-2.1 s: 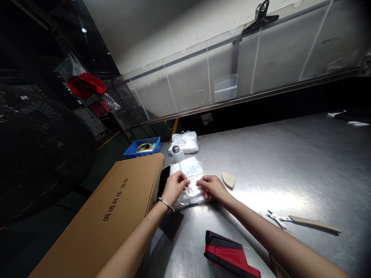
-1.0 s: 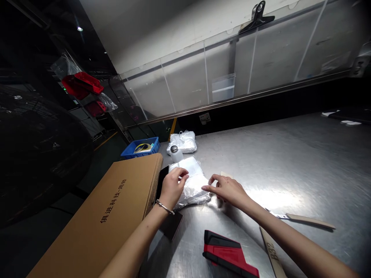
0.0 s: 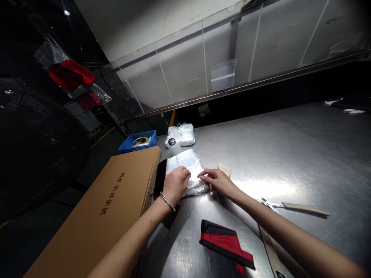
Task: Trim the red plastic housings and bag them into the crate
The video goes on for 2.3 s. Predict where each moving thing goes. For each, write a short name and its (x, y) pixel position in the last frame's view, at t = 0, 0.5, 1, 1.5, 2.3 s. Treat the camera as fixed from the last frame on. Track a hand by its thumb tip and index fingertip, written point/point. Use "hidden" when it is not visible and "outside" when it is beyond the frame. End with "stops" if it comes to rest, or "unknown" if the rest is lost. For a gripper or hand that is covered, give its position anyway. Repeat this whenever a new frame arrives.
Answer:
red and black plastic housing: (225, 243) (225, 243) (225, 243) (211, 184) (224, 208)
small clear plastic bag: (192, 181) (190, 182) (192, 178) (190, 176) (217, 204)
left hand: (190, 175)/(191, 178) (191, 167)/(185, 172) (197, 168)/(197, 172) (193, 163)/(193, 166) (213, 232)/(212, 217)
right hand: (197, 177)/(198, 177) (194, 172)/(195, 172) (255, 268)/(241, 235) (218, 190)/(216, 183) (237, 220)/(225, 207)

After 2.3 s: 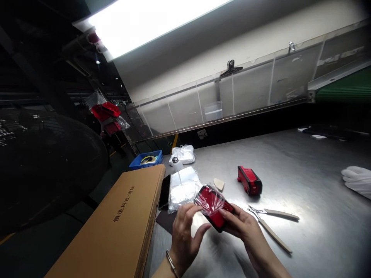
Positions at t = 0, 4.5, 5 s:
red and black plastic housing: (213, 206) outside outside
small clear plastic bag: (208, 201) outside outside
left hand: (205, 222)/(203, 208) outside outside

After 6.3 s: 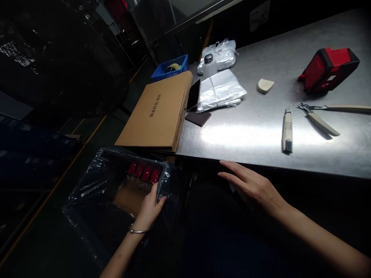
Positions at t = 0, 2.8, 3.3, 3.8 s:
dark crate with plastic liner: (119, 205) (108, 212) (99, 224) (123, 227)
right hand: (235, 179)/(219, 174) (145, 192)/(150, 185) (136, 173)/(134, 164) (170, 182)/(162, 174)

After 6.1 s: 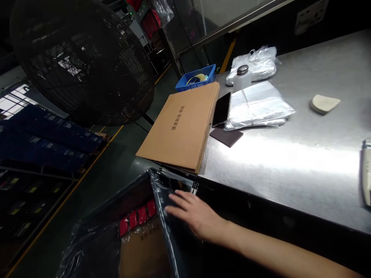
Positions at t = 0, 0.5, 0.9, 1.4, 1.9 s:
dark crate with plastic liner: (128, 236) (130, 218) (132, 225) (132, 222) (129, 214)
right hand: (182, 221)/(167, 212) (157, 273)/(150, 259) (187, 273)/(177, 264) (186, 205)/(187, 202) unknown

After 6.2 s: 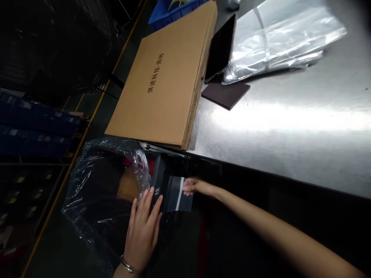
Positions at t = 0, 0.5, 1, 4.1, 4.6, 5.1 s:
yellow label sheet: hidden hidden hidden outside outside (337, 79)
left hand: (154, 214)/(161, 196) (168, 213)/(172, 200) (170, 206)/(169, 194) unknown

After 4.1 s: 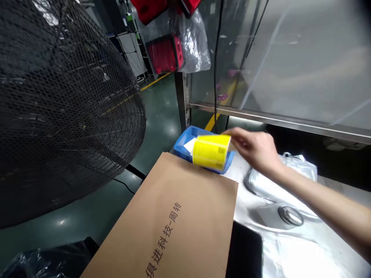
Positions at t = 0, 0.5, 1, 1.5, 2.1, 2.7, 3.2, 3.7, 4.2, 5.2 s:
yellow label sheet: (211, 151) outside outside outside outside stops

